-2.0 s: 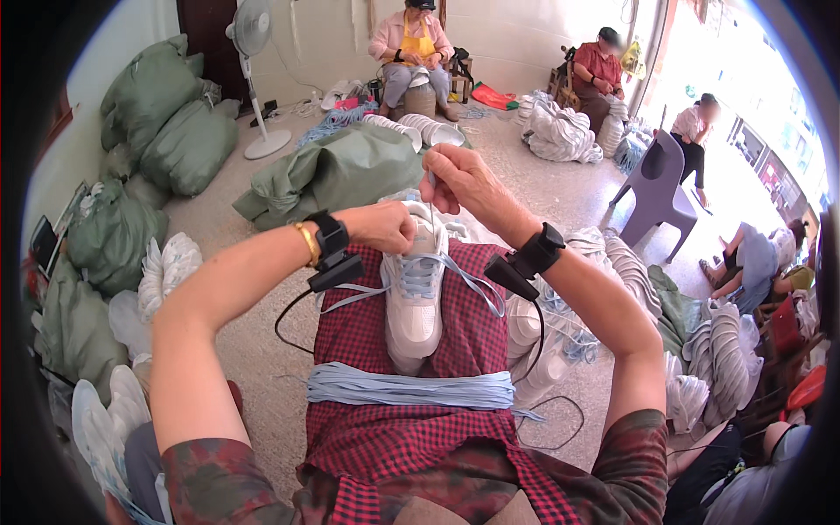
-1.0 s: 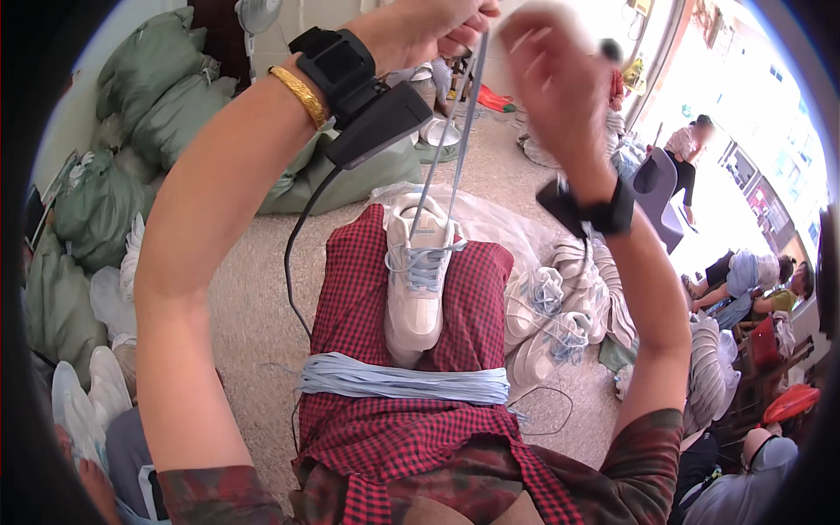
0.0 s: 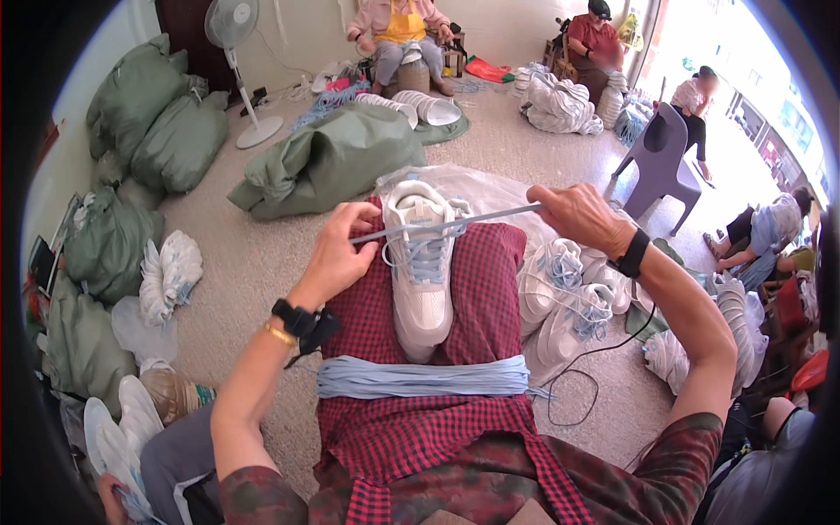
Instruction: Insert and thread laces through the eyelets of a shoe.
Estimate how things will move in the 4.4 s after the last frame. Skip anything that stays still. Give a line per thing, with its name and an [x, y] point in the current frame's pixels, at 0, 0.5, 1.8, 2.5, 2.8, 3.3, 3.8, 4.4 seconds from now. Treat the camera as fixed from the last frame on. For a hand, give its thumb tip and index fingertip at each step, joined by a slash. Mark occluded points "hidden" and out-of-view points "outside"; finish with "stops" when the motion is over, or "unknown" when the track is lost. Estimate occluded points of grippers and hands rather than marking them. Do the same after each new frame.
left hand: [366, 240]/[371, 215] [299, 241]/[311, 226] [399, 206]/[417, 203] [428, 226]/[435, 224] [359, 194]/[363, 193] [350, 227]/[362, 220] [392, 226]/[398, 221] [400, 228]/[400, 222]
right hand: [545, 208]/[538, 199] [605, 178]/[596, 169] [451, 222]/[451, 221] [455, 225]/[452, 223] [462, 216]/[458, 217] [464, 203]/[446, 194] [444, 154]/[444, 121] [417, 225]/[400, 203]

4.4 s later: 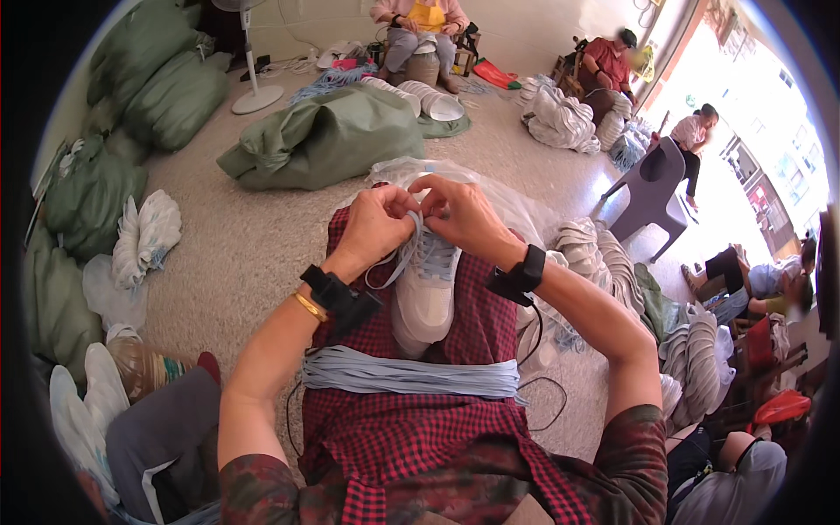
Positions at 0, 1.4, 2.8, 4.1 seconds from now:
white sneaker upper: [427, 273] [495, 211] [433, 183] hidden
light blue shoelace: [430, 252] [532, 199] hidden hidden
white sneaker upper: hidden hidden [282, 291] [420, 234]
left hand: [411, 218]/[412, 211] [382, 197]/[393, 187] [343, 207]/[353, 195] [411, 165]/[416, 165]
right hand: [431, 218]/[417, 192] [525, 174]/[509, 161] [474, 137]/[465, 147] [478, 231]/[461, 210]

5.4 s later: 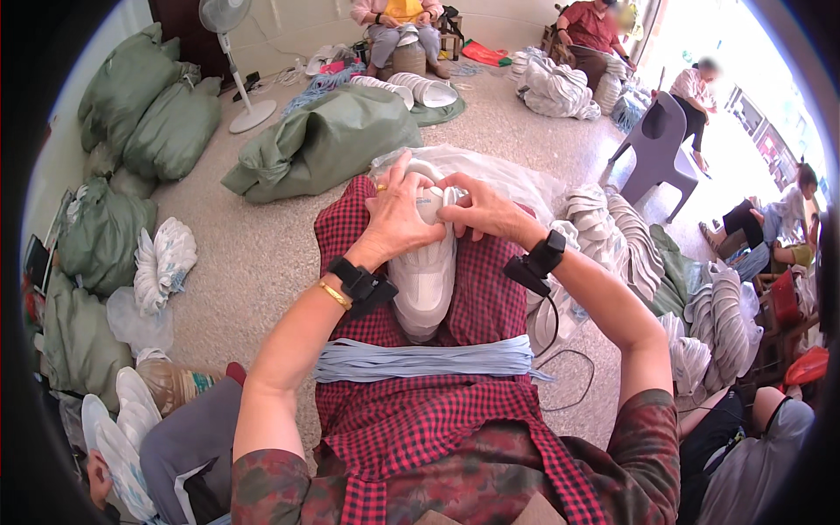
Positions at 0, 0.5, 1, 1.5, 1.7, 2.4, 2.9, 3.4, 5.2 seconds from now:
light blue shoelace: hidden hidden hidden [447, 330] [445, 329] [438, 325] [433, 322] [450, 172] [456, 252]
left hand: [438, 225]/[425, 184] [413, 232]/[418, 191] [379, 229]/[373, 206] [410, 319]/[414, 315] [438, 320]/[438, 320] [407, 339]/[407, 333] [421, 323]/[426, 327] [250, 190]/[265, 220] [408, 255]/[408, 259]
right hand: [442, 214]/[442, 190] [439, 211]/[442, 198] [464, 270]/[460, 250] [486, 330]/[485, 329] [490, 321]/[484, 320] [476, 329]/[471, 326] [452, 320]/[449, 320] [646, 190]/[647, 200] [439, 255]/[443, 250]

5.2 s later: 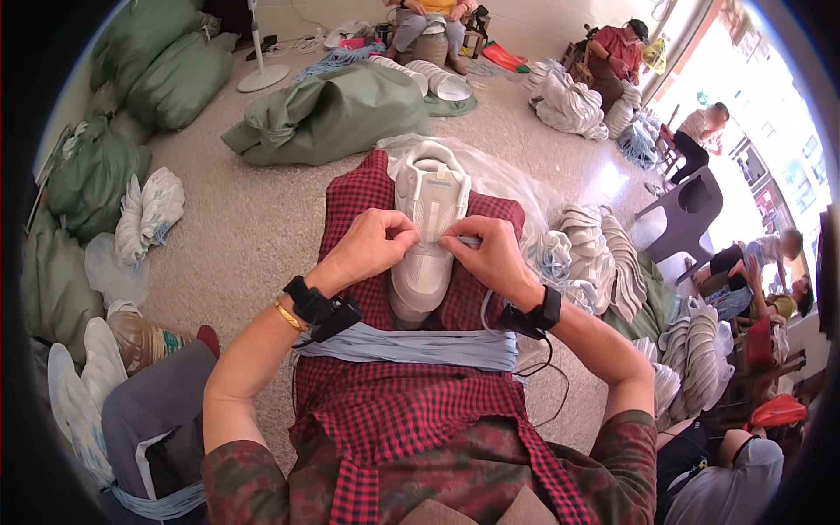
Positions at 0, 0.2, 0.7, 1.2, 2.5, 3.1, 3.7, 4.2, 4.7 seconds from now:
light blue shoelace: [462, 241] [463, 241] [463, 241] [454, 243] [375, 238] [426, 242] [470, 259] [409, 224] [636, 414]
left hand: [413, 237]/[412, 241] [416, 245]/[415, 243] [417, 246]/[415, 244] [421, 245]/[417, 237] [85, 240]/[77, 246] [389, 245]/[395, 233] [67, 193]/[71, 173] unknown
right hand: [446, 241]/[449, 238] [448, 242]/[452, 240] [448, 244]/[448, 243] [442, 247]/[447, 242] [448, 253]/[441, 234] [460, 255]/[466, 246] [697, 280]/[699, 280] [796, 342]/[803, 333] [779, 304]/[781, 300]

